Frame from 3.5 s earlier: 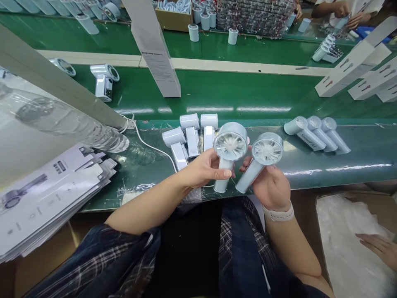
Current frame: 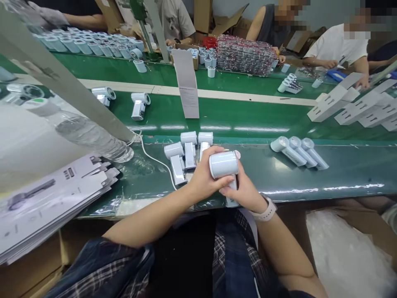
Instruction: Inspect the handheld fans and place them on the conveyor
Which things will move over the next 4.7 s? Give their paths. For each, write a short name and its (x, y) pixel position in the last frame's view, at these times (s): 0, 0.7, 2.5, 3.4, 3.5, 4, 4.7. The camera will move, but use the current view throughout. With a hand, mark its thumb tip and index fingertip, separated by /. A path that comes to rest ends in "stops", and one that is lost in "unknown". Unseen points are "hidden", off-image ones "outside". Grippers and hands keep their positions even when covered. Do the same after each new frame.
light blue handheld fan: (226, 170) (265, 144) stops
light blue handheld fan: (232, 192) (279, 145) stops
light blue handheld fan: (140, 104) hidden (202, 143) (190, 140) (188, 141) (190, 143) (183, 143)
light blue handheld fan: (205, 142) (205, 142) (205, 142) (203, 137) (202, 136) (202, 138) (198, 137)
white charging cable: (163, 165) (163, 165) (161, 163) (155, 161) (154, 160) (158, 162) (160, 161)
right hand: (221, 185)/(231, 150) (255, 150)/(261, 141) (212, 158)/(217, 156) (195, 175)/(199, 181) (195, 172)/(199, 181) (199, 171)/(199, 182) (205, 170)/(206, 182)

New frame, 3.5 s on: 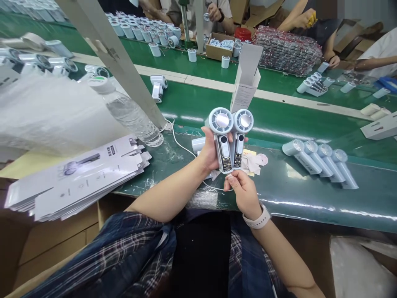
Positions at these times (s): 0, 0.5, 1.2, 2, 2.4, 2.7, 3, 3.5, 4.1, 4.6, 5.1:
light blue handheld fan: (222, 138) (225, 140) (223, 139) (239, 146) (261, 148) (273, 151) (274, 150) (271, 152) (259, 150) (255, 152) (249, 171)
light blue handheld fan: (240, 137) (241, 138) (240, 137) (250, 143) (280, 162) (275, 164) (271, 163) (271, 166) (275, 168) (280, 168) (272, 183)
left hand: (203, 114)/(230, 137) (204, 118)/(229, 145) (203, 123)/(230, 146) (237, 152)/(249, 146) (246, 145)/(247, 151) (254, 169)/(251, 153) (256, 168)/(250, 155) (253, 171)/(249, 154) (253, 161)/(245, 152) (250, 162)/(245, 150) (242, 183)/(232, 182)
right hand: (227, 173)/(227, 182) (230, 172)/(227, 182) (237, 172)/(234, 184) (252, 167)/(251, 159) (270, 174)/(269, 162) (264, 175)/(266, 163) (262, 174)/(263, 163) (261, 177)/(263, 166) (269, 173)/(264, 169) (271, 173)/(268, 170) (257, 186)/(264, 185)

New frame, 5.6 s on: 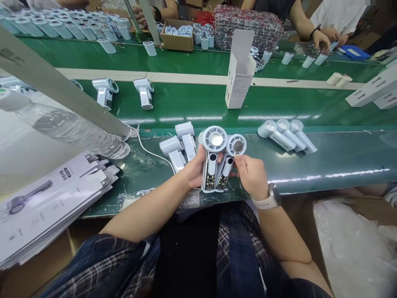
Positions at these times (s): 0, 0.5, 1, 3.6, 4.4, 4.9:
light blue handheld fan: (212, 157) (205, 152) (207, 162) (197, 158) (212, 144) (214, 146)
light blue handheld fan: (230, 161) (223, 154) (227, 168) (214, 144) (240, 152) (243, 158)
small white wiping cloth: (239, 145) (248, 137) (250, 150) hidden hidden (229, 146)
left hand: (204, 142)/(219, 162) (193, 140)/(214, 161) (196, 146)/(214, 174) (191, 164)/(212, 164) (209, 147)/(220, 142) (211, 148)/(214, 138)
right hand: (237, 153)/(239, 170) (252, 139)/(248, 138) (253, 143)/(225, 134) unknown

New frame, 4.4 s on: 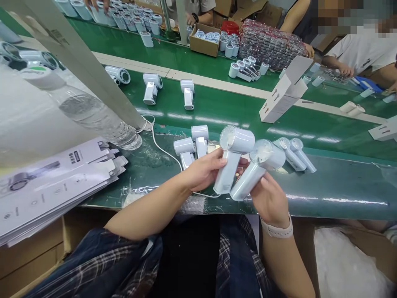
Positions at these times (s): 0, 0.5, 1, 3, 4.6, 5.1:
light blue handheld fan: (231, 156) (229, 156) (240, 162) (206, 159) (347, 185) (347, 185)
light blue handheld fan: (257, 168) (259, 175) (265, 172) (321, 210) (366, 185) (366, 185)
light blue handheld fan: (188, 94) (188, 94) (188, 94) (188, 94) (201, 95) (198, 96)
light blue handheld fan: (151, 88) (151, 88) (151, 88) (151, 88) (173, 91) (185, 92)
white charging cable: (177, 161) (177, 161) (177, 161) (177, 161) (186, 185) (187, 183)
left hand: (231, 160)/(238, 154) (229, 160)/(231, 148) (236, 171)/(237, 153) (218, 162)/(205, 130) (204, 105)/(192, 94) (208, 109)/(193, 100)
right hand: (261, 174)/(250, 164) (269, 170)/(250, 177) (273, 168)/(263, 164) (324, 225)/(321, 181) (235, 173)/(239, 175) (229, 173)/(229, 172)

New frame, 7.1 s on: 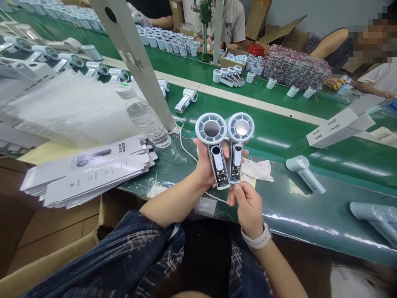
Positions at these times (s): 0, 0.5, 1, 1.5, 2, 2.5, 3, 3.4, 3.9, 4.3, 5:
light blue handheld fan: (238, 145) (242, 144) (289, 178) (287, 181) (284, 181) (280, 184) (282, 184) (281, 185) (284, 190) (282, 189) (281, 193)
light blue handheld fan: (214, 148) (222, 150) (244, 150) (251, 161) (251, 160) (254, 167) (255, 168) (254, 166) (260, 175) (261, 177) (253, 175)
white charging cable: (194, 160) (198, 161) (203, 166) stops
left hand: (198, 134)/(224, 159) (208, 138)/(235, 153) (245, 154)/(252, 157) (257, 184)/(254, 164) (256, 184)/(256, 164) (259, 181)/(255, 174) (259, 182)/(256, 176) (261, 183)/(255, 170) (253, 176)/(254, 169) (258, 184)/(257, 170) (252, 174)/(255, 174)
right hand: (234, 183)/(231, 198) (246, 185)/(239, 197) (272, 192)/(273, 177) (273, 193)/(272, 185) (271, 192)/(270, 184) (274, 192)/(267, 187) (273, 190)/(268, 186) (275, 189)/(270, 187) (293, 195)/(272, 184) (291, 193)/(275, 184) (292, 190)/(275, 189)

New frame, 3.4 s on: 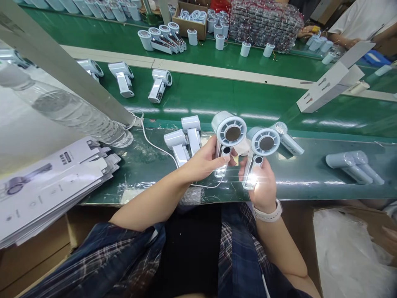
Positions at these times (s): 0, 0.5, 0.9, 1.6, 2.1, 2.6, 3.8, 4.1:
light blue handheld fan: (259, 155) (261, 159) (260, 159) (259, 163) (262, 160) (261, 164) (270, 190) hidden
light blue handheld fan: (226, 142) (233, 150) (233, 152) (227, 152) (234, 152) (237, 154) (230, 184) hidden
left hand: (235, 158)/(230, 146) (224, 153)/(228, 145) (228, 161)/(230, 145) (225, 151)/(231, 150) (233, 156)/(235, 147) (231, 158)/(229, 150) (223, 206)/(229, 173) unknown
right hand: (253, 160)/(249, 159) (269, 162)/(249, 156) (268, 161)/(253, 156) (269, 158)/(253, 161) (272, 159)/(267, 149) (265, 158)/(258, 153) (263, 199)/(285, 171) unknown

